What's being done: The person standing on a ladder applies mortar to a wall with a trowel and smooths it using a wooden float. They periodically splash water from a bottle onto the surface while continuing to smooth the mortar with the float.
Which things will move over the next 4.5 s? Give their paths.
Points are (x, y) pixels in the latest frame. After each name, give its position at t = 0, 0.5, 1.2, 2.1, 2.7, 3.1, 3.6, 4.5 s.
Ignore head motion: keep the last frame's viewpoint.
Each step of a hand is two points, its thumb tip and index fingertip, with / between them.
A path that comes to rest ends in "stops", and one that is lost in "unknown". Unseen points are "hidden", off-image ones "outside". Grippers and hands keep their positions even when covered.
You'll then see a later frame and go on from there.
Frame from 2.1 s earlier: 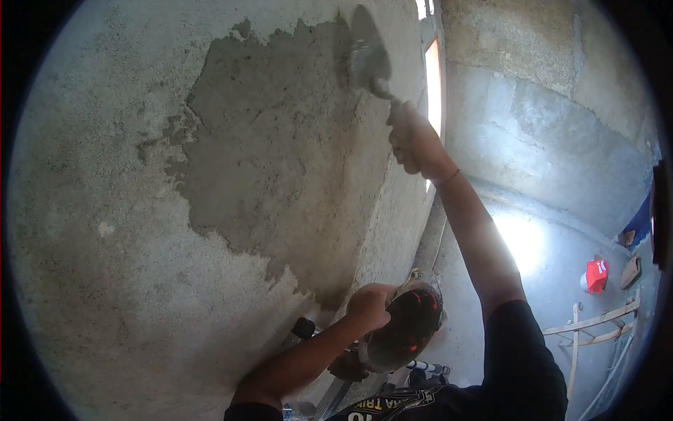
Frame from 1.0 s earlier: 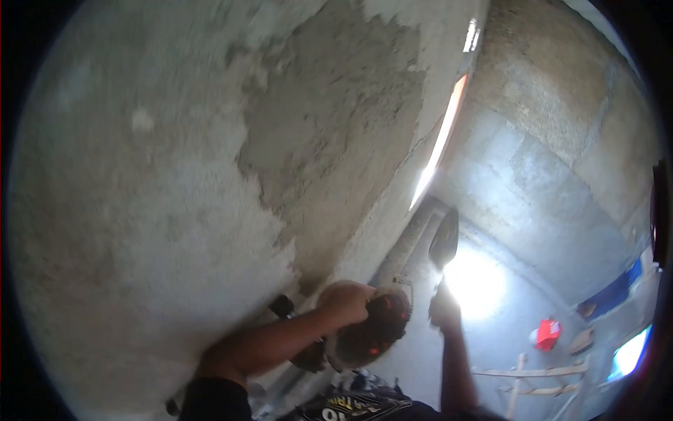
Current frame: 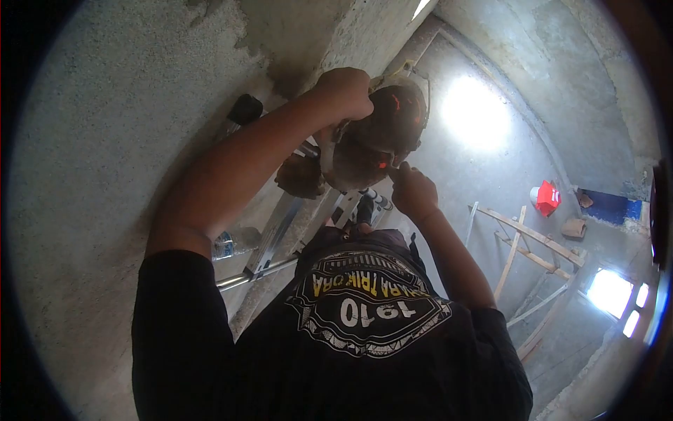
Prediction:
pointed steel trowel: (383, 139) (384, 130) (473, 83) hidden hidden hidden hidden hidden
mortar-coated orange bucket: (373, 137) (373, 132) (376, 133) (384, 123) stops
left hand: (357, 105)/(355, 96) (355, 97)/(352, 86) (353, 105)/(349, 95) (357, 100)/(377, 76) stops
right hand: (398, 186)/(403, 173) (409, 179)/(406, 160) (476, 154)/(491, 137) outside unknown

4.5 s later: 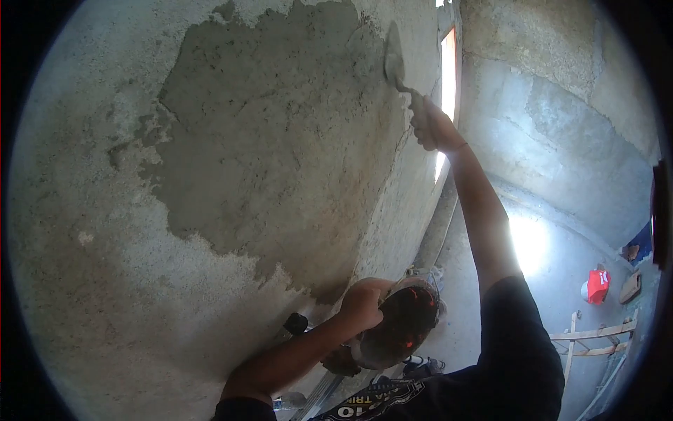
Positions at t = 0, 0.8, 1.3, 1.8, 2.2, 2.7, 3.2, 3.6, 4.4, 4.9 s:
pointed steel trowel: (394, 63) (394, 54) (394, 48) (393, 52) (419, 55) (422, 110) (484, 260) (467, 308) (420, 309) (416, 309)
left hand: (378, 308)/(391, 286) (381, 306)/(393, 287) (378, 307)/(392, 285) (379, 307)/(393, 286) (378, 308)/(392, 287) (379, 307)/(392, 286) (376, 307)/(388, 288) (375, 308)/(380, 293) (374, 308)/(375, 299) (372, 308)/(382, 289)
right hand: (424, 98)/(410, 112) (432, 106)/(418, 119) (432, 98)/(416, 110) (429, 104)/(415, 119) (439, 91)/(426, 100) (448, 139)/(439, 153) (484, 300)/(480, 306) (470, 358)/(478, 350) (422, 337)/(423, 323) (439, 354)/(446, 342)

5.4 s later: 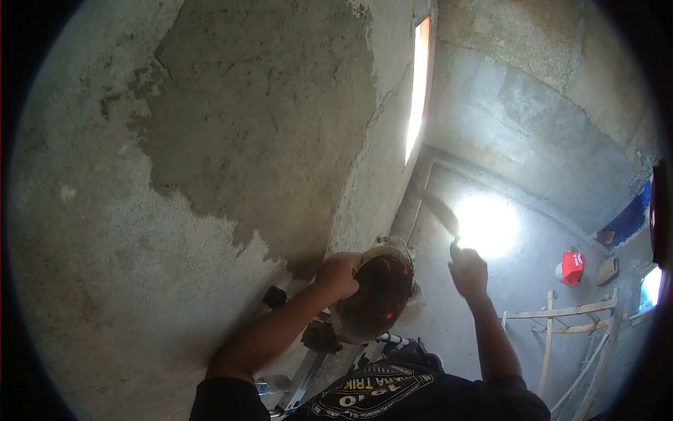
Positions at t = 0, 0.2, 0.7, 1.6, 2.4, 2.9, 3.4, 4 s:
pointed steel trowel: (444, 217) (435, 150) (391, 62) (372, 73) (365, 78) (374, 76) (377, 72) (399, 122)
left hand: (354, 281)/(362, 263) (355, 280)/(365, 260) (356, 277)/(369, 256) (357, 284)/(349, 273) (356, 284)/(351, 268) (358, 284)/(351, 269) (358, 284)/(351, 271) (360, 279)/(367, 256)
right hand: (450, 265)/(460, 254) (438, 210)/(453, 200) (409, 105)/(406, 109) (396, 108)/(380, 117) (389, 113)/(370, 124) (394, 109)/(384, 123) (398, 105)/(391, 117) (407, 149)/(407, 161)

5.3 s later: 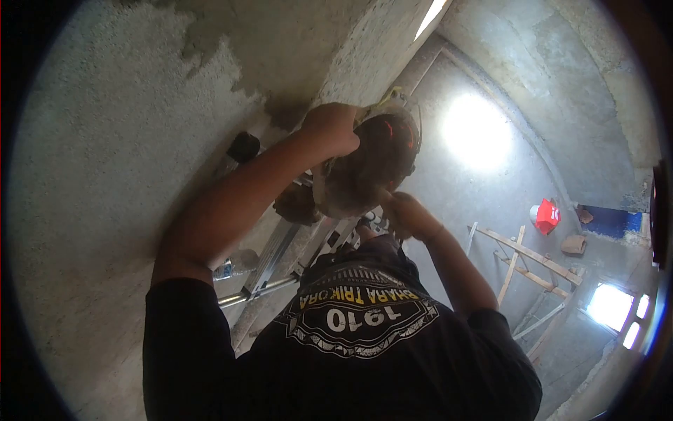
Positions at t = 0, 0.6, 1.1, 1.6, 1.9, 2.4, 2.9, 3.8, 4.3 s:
pointed steel trowel: (368, 183) (445, 147) outside outside outside outside outside outside (473, 144)
left hand: (349, 136)/(352, 119) (354, 133)/(366, 113) (353, 137)/(370, 113) (350, 134)/(368, 106) (354, 134)/(371, 104) (354, 136)/(369, 105) (352, 136)/(367, 103) (352, 135)/(373, 105) (366, 128)/(361, 111)
right hand: (384, 216)/(379, 200) (452, 212)/(450, 199) outside outside outside outside outside outside (477, 169)/(461, 172)

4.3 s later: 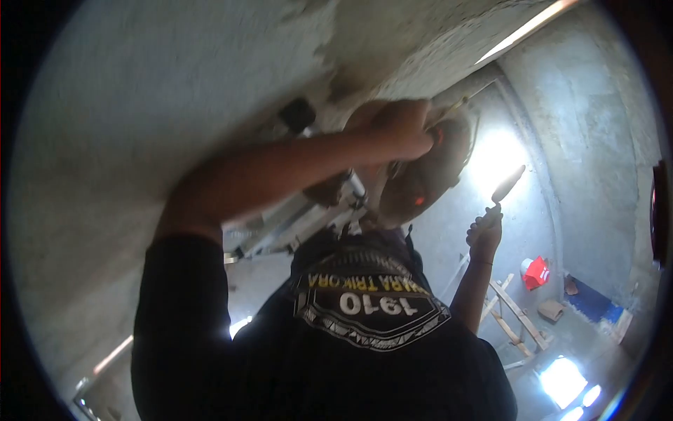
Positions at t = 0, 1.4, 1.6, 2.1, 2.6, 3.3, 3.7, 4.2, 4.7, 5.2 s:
pointed steel trowel: (506, 187) (240, 182) (191, 212) (194, 223) (207, 224) (206, 231) (208, 231) (212, 231) (215, 232) (221, 232)
mortar-coated orange bucket: (419, 166) (428, 221) (417, 225) (387, 211) (365, 225) (343, 230) (340, 231) (338, 232) (333, 232) (331, 231)
left hand: (425, 139)/(424, 120) (427, 181)/(420, 166) (424, 196)/(420, 181) (390, 211)/(379, 195) (352, 221)/(346, 207) (320, 234)/(317, 228) (314, 234)/(309, 229) (312, 234)/(299, 227) (307, 233)/(292, 229) (305, 230)/(299, 227)
right hand: (501, 212)/(485, 208) (341, 209)/(342, 175) (267, 183)/(241, 167) (256, 159)/(216, 168) (257, 162)/(225, 165) (250, 167)/(224, 164) (249, 170)/(223, 162) (255, 170)/(227, 160) (256, 165)/(227, 158) (256, 161)/(230, 153)

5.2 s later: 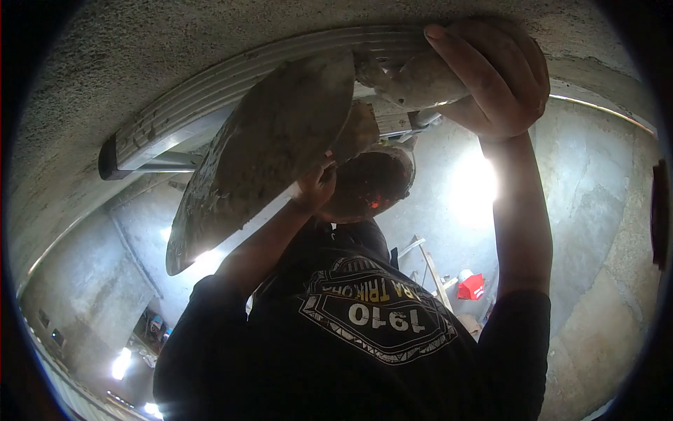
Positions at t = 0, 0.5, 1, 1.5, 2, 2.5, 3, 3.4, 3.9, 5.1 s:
pointed steel trowel: (279, 142) (264, 128) (321, 160) (347, 142) (405, 134) (397, 116) (388, 113) (388, 112) (473, 189) (460, 97)
mortar-coated orange bucket: (368, 183) (365, 184) (351, 197) (353, 195) (348, 188) (342, 192) (338, 195) (338, 195) (353, 186) (356, 181)
brown mortar-stained sponge: (360, 126) (360, 126) (360, 126) (360, 126) (360, 126) (360, 126) (335, 142) (336, 146) (399, 210) (428, 132)
left hand: (333, 167)/(332, 161) (333, 164)/(334, 161) (327, 164)/(328, 157) (329, 166)/(332, 157) (332, 164)/(333, 160) (332, 163)/(333, 159) (331, 166)/(335, 158) (331, 165)/(334, 159) (332, 158)/(339, 153) (317, 157)/(313, 141)
right hand: (410, 64)/(425, 28) (421, 57)/(434, 24) (396, 186)/(400, 172) (395, 176)/(397, 163) (360, 190)/(359, 182) (362, 166)/(367, 146) (360, 161)/(360, 141) (360, 163)/(357, 143) (417, 239)/(416, 217) (436, 106)/(448, 100)

